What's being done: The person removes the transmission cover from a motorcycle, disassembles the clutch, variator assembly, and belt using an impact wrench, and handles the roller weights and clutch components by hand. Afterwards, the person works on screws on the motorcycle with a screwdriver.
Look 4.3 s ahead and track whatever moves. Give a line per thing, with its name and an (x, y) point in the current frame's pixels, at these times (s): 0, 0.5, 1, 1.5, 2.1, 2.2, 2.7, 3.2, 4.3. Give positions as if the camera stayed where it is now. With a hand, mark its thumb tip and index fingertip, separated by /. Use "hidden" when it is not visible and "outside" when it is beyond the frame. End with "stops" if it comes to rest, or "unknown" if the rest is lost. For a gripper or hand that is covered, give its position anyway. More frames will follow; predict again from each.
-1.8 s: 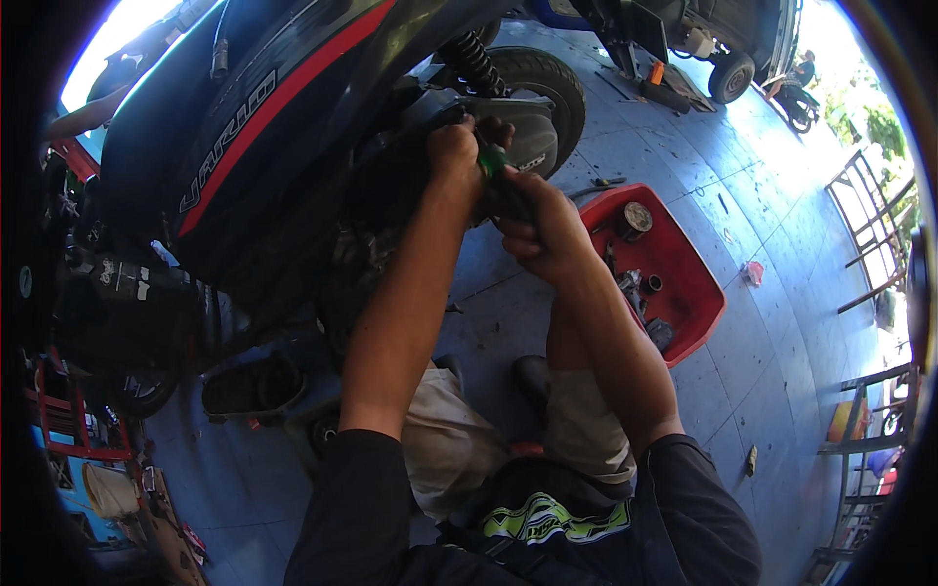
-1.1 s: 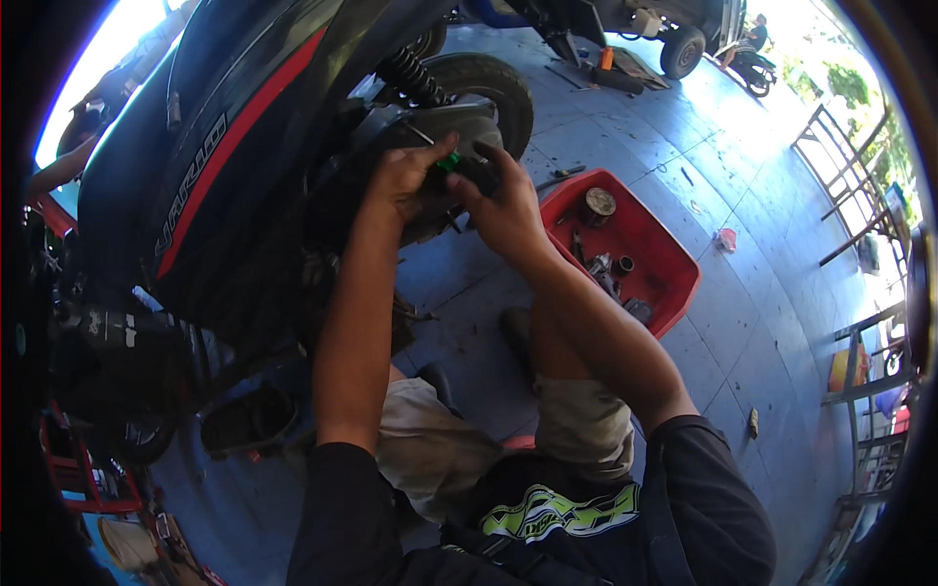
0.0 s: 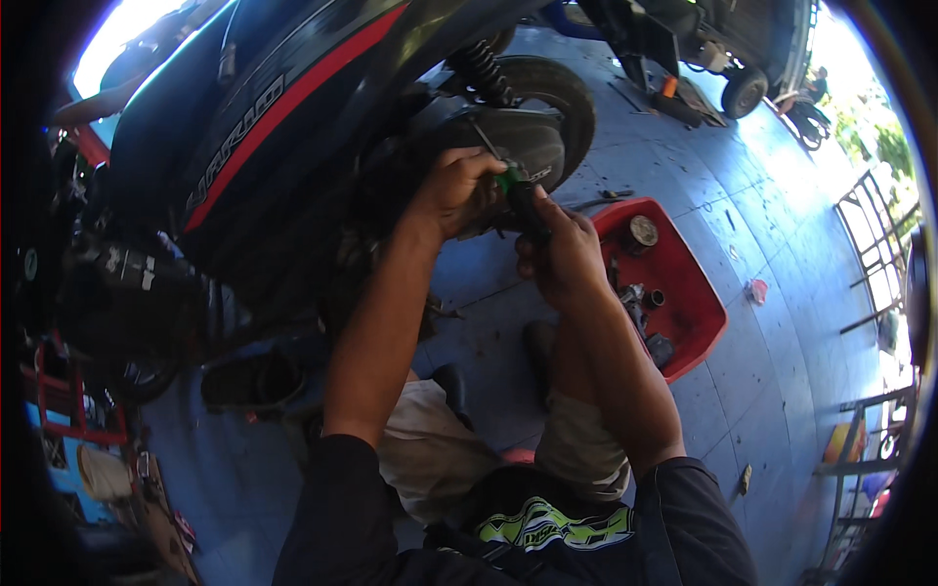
green and black screwdriver: (511, 185) (522, 185) (522, 181) (578, 180) (596, 170) (594, 168) (600, 174) (592, 169) (589, 164)
left hand: (508, 152)/(512, 159) (514, 160)/(517, 166) (523, 163)/(524, 166) (552, 140)/(560, 141) (579, 139)/(572, 139) (580, 139)/(565, 134) (594, 142)/(595, 157) (591, 149)/(592, 158) (580, 152)/(585, 160)
right hand: (524, 203)/(518, 199) (541, 194)/(538, 188) (530, 205)/(538, 196) (583, 200)/(600, 184) (604, 182)/(617, 174) (607, 175)/(603, 176) (604, 186)/(606, 178) (608, 175)/(627, 159) (600, 183)/(610, 174)

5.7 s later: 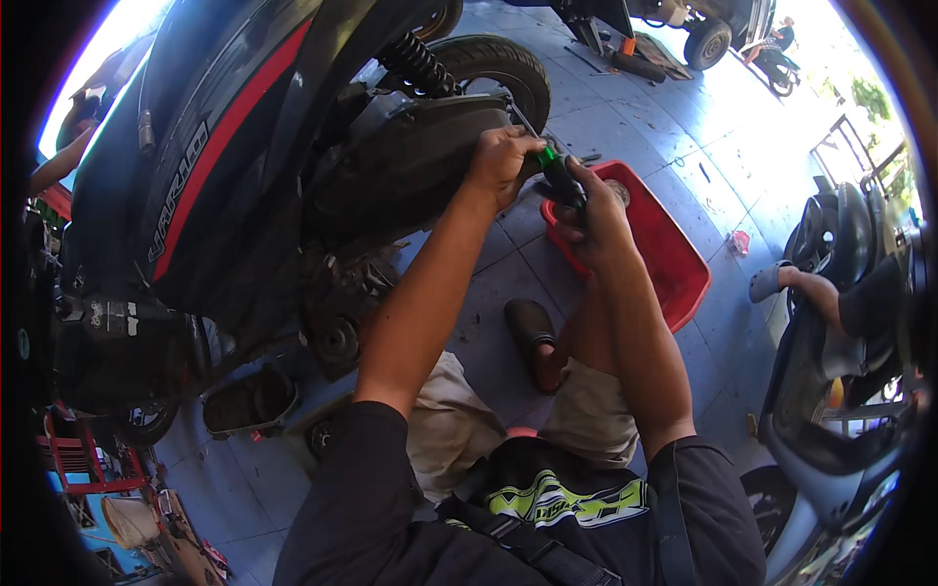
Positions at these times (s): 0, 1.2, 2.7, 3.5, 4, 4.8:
green and black screwdriver: (551, 160) (399, 212) (374, 218) (380, 217) (385, 212) (394, 219)
left hand: (543, 134)/(547, 136) (381, 334)/(371, 341) (377, 191)/(376, 213) (362, 199)/(372, 200) (366, 202)/(376, 194) (377, 204)/(378, 192)
right hand: (562, 166)/(557, 164) (400, 234)/(417, 203) (367, 232)/(374, 224) (392, 237)/(411, 203) (396, 246)/(401, 220) (406, 242)/(413, 215)

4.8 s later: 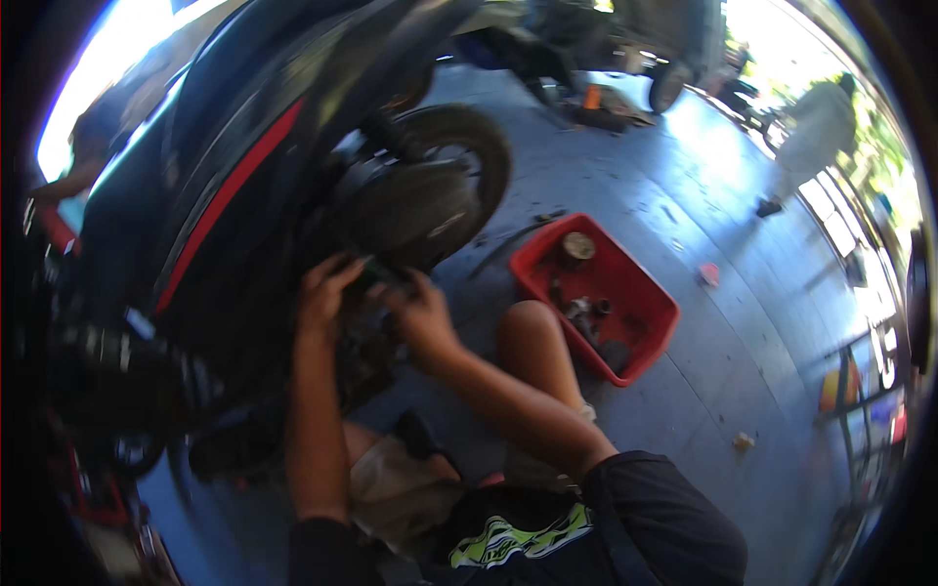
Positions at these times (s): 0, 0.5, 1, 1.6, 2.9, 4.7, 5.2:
green and black screwdriver: (371, 274) (374, 273) (355, 365) (326, 343) (310, 328) (313, 343) (313, 336)
left hand: (356, 261)/(357, 250) (372, 256)/(371, 252) (353, 349)/(350, 335) (315, 327)/(312, 324) (309, 333)/(303, 327) (310, 318)/(310, 329) (304, 317)/(307, 324)
right hand: (381, 293)/(387, 271) (378, 293)/(389, 264) (362, 385)/(373, 357) (331, 363)/(343, 345) (310, 346)/(326, 331) (317, 352)/(317, 360) (315, 356)/(322, 335)

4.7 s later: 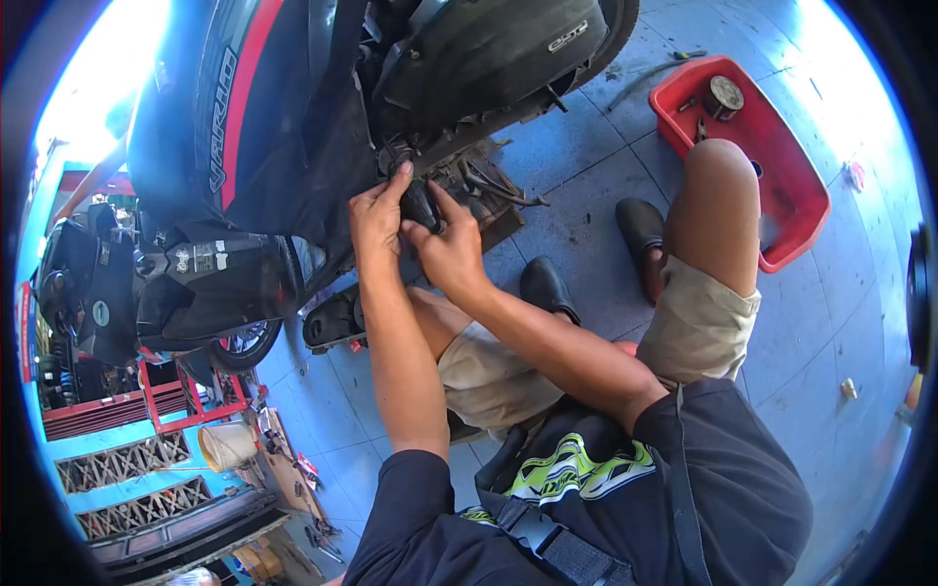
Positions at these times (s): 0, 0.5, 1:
right hand: (416, 203)/(418, 211) (414, 208)/(424, 182) (421, 204)/(436, 188)

